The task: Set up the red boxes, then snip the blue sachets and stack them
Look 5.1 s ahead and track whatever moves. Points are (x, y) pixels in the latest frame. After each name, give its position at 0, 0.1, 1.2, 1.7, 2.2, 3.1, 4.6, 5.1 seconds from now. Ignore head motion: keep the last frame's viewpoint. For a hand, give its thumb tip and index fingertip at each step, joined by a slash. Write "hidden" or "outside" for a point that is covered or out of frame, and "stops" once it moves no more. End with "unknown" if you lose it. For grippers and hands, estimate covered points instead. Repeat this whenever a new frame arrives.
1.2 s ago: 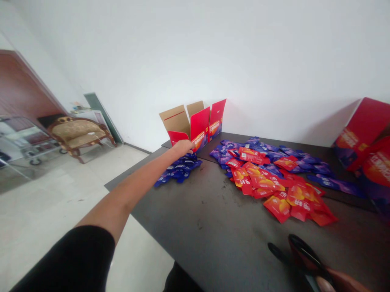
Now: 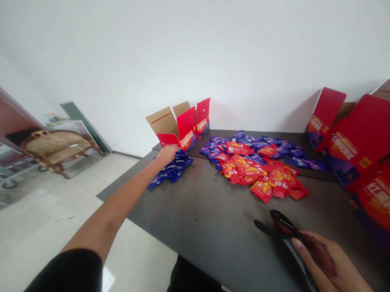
black and dark red hand tool: (294, 247) (296, 249) (295, 245) (294, 245) (293, 243) (299, 245) (217, 249) (223, 237)
blue sachet: hidden hidden (208, 152) (210, 154) (216, 157) (219, 205) (232, 231) (225, 254)
left hand: (174, 152)/(182, 150) (175, 152)/(182, 150) (213, 156)/(210, 152) (216, 158)/(213, 155) (220, 154)/(216, 151) (213, 198)/(215, 189) outside/(234, 279) (226, 289)/(233, 278)
right hand: (297, 247)/(300, 236) (297, 249)/(298, 236) (297, 246)/(295, 233) (295, 246)/(294, 232) (296, 244)/(293, 232) (301, 241)/(302, 230) (221, 242)/(222, 229) (224, 236)/(225, 223)

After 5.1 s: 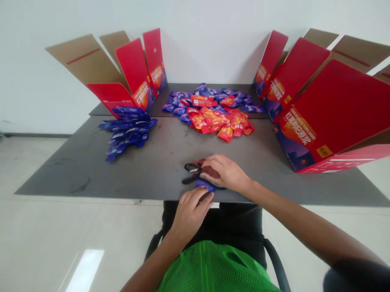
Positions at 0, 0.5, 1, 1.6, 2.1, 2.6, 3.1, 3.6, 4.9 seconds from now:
black and dark red hand tool: (202, 174) (208, 156) (209, 153) (199, 161) (206, 151) (201, 159) (242, 155) (257, 165) (214, 158)
blue sachet: (206, 183) (208, 176) (208, 176) (206, 181) (209, 177) (208, 179) (210, 174) (213, 183) (207, 175)
left hand: (210, 202)/(213, 195) (210, 203)/(213, 194) (210, 203)/(213, 194) (210, 203)/(213, 195) (210, 203)/(213, 194) (210, 203)/(213, 194) (210, 203)/(213, 186) (201, 193)/(202, 194) (205, 203)/(207, 191)
right hand: (203, 173)/(203, 164) (206, 161)/(206, 155) (206, 159)/(206, 153) (201, 164)/(200, 158) (206, 151)/(204, 148) (203, 158)/(201, 154) (243, 155)/(245, 148) (257, 164)/(259, 158) (215, 158)/(216, 153)

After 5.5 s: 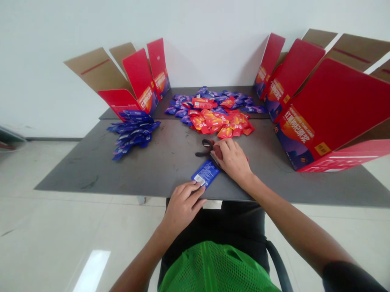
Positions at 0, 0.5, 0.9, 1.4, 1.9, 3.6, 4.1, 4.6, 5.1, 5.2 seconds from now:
black and dark red hand tool: (213, 152) (214, 151) (208, 156) (205, 158) (202, 160) hidden hidden hidden hidden (238, 159)
blue sachet: (206, 174) (206, 172) (205, 174) (204, 176) (203, 177) (129, 111) (137, 113) (138, 114) stops
left hand: (204, 200)/(205, 188) (204, 199)/(206, 188) (204, 199)/(205, 189) (204, 199)/(206, 189) (204, 199)/(205, 190) (129, 105)/(133, 109) (138, 111)/(140, 111) (137, 112)/(137, 112) (136, 111)/(140, 114) (137, 112)/(140, 115)
right hand: (211, 154)/(211, 149) (210, 154)/(211, 150) (209, 157)/(209, 153) (207, 158)/(207, 155) (205, 161)/(205, 157) unknown

